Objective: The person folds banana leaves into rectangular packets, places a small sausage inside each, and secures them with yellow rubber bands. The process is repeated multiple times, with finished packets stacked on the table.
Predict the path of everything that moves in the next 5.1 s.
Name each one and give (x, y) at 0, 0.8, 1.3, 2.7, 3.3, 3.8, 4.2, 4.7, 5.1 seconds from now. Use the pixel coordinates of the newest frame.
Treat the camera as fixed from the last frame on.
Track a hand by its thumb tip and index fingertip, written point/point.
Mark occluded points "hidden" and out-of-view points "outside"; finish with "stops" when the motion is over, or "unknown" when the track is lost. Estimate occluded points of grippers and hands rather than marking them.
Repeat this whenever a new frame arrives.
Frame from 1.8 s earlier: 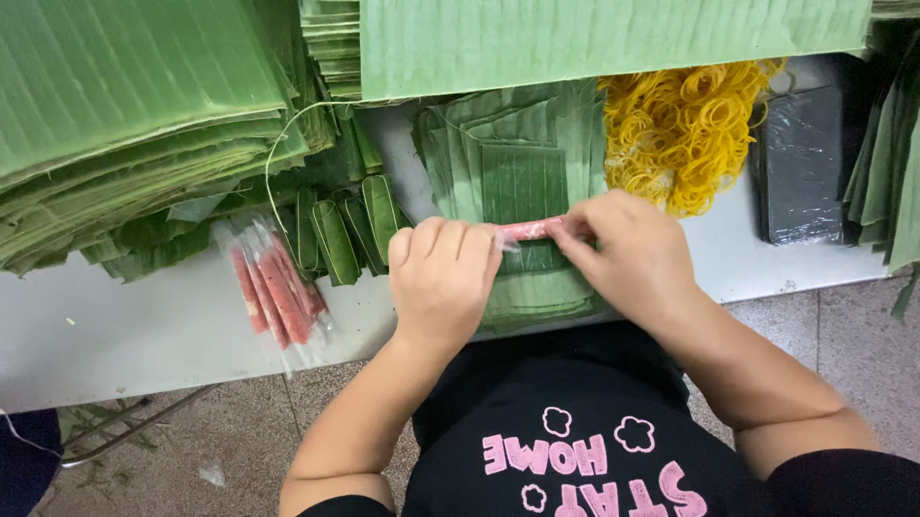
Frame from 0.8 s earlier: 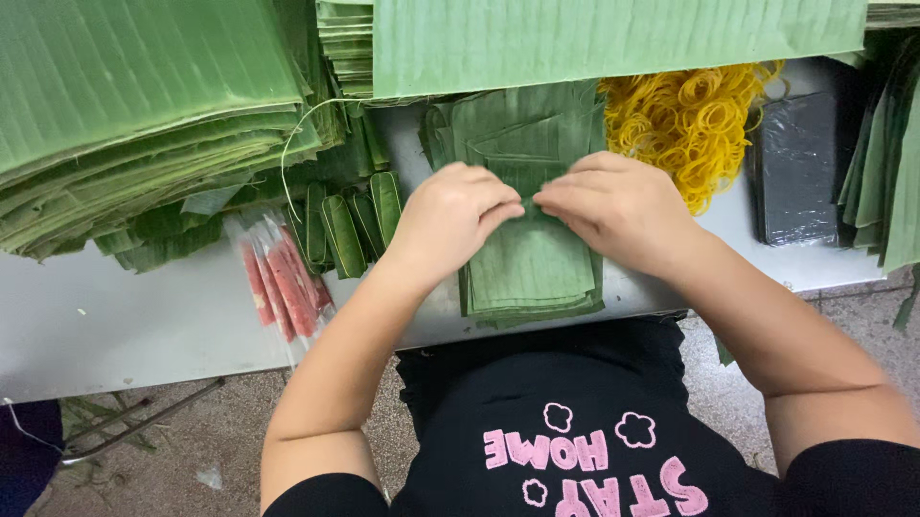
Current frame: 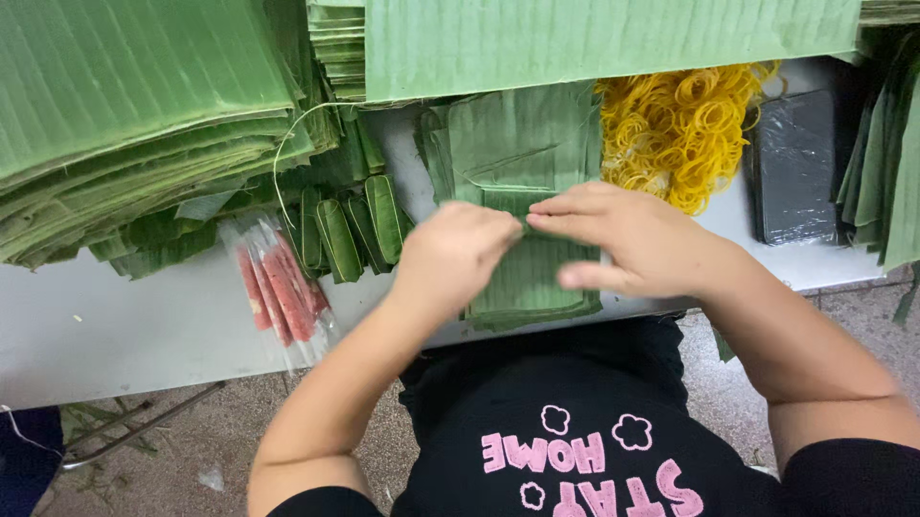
dark green banana leaf wrapper (packet): (532, 241) (526, 220) (523, 193) (527, 240) (547, 256) (575, 270) (557, 271) (582, 277) (572, 277)
left hand: (515, 240)/(511, 225) (511, 236)/(506, 217) (512, 212)/(505, 188) (548, 256)/(535, 196) (550, 318)/(526, 191) (532, 294)/(570, 233) (548, 303)/(560, 233) (556, 308)/(578, 230) (568, 326)/(549, 221)
right hand: (555, 265)/(541, 215) (546, 235)/(542, 206) (539, 208)/(536, 182) (546, 318)/(506, 251) (565, 308)/(541, 231) (553, 293)/(535, 268) (554, 300)/(541, 254) (598, 240)/(583, 232) (608, 193)/(601, 180)

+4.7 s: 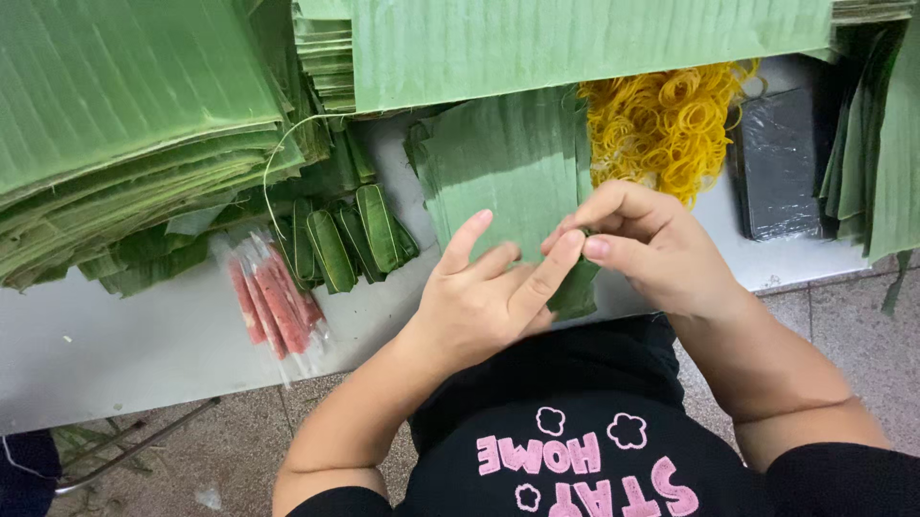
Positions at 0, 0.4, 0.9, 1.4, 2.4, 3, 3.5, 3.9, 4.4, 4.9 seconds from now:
dark green banana leaf wrapper (packet): (572, 280) (562, 280) (546, 270) (495, 237) (500, 260) (511, 321) (331, 242) stops
yellow rubber band: hidden hidden (623, 230) (537, 266) (549, 260) (561, 303) hidden hidden hidden hidden
large banana leaf sheet: (592, 40) (592, 40) (592, 40) (592, 40) (592, 40) (592, 40) (593, 39) (573, 82) (524, 106) (751, 73)
left hand: (550, 310)/(569, 233) (562, 328)/(540, 224) (552, 335)/(526, 210) (522, 300)/(476, 193) (551, 301)/(475, 207) (522, 382)/(534, 245) (375, 292)/(322, 210) (362, 243)/(375, 195) (430, 161)/(448, 140) (367, 141)/(393, 127)
right hand: (589, 242)/(575, 234) (598, 196)/(591, 183) (617, 189)/(622, 184) (562, 290)/(554, 295) (554, 282)/(504, 233) (555, 267)/(528, 258) (528, 85)/(499, 107) (581, 141)/(587, 182) (586, 181)/(578, 205) (755, 225)/(717, 206)

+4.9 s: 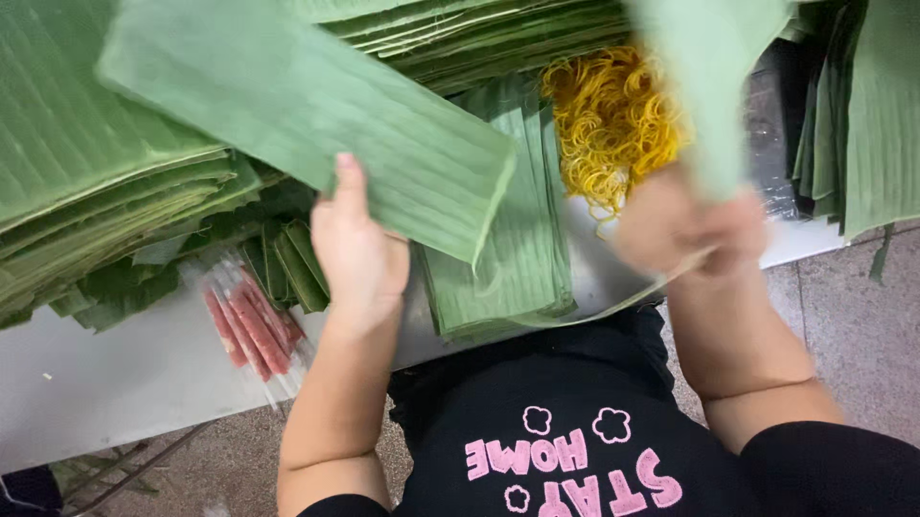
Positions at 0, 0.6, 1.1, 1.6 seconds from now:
large banana leaf sheet: (707, 72) (523, 141) (470, 113) (730, 221)
banana leaf strip: (309, 122) (395, 186) (462, 236) (441, 166)
left hand: (343, 154)/(370, 138) (450, 195)/(453, 166) (356, 205)/(371, 177) (240, 212)/(251, 175)
right hand: (726, 219)/(688, 202) (579, 178)/(564, 145) (642, 210)/(600, 188) (620, 237)/(590, 191)

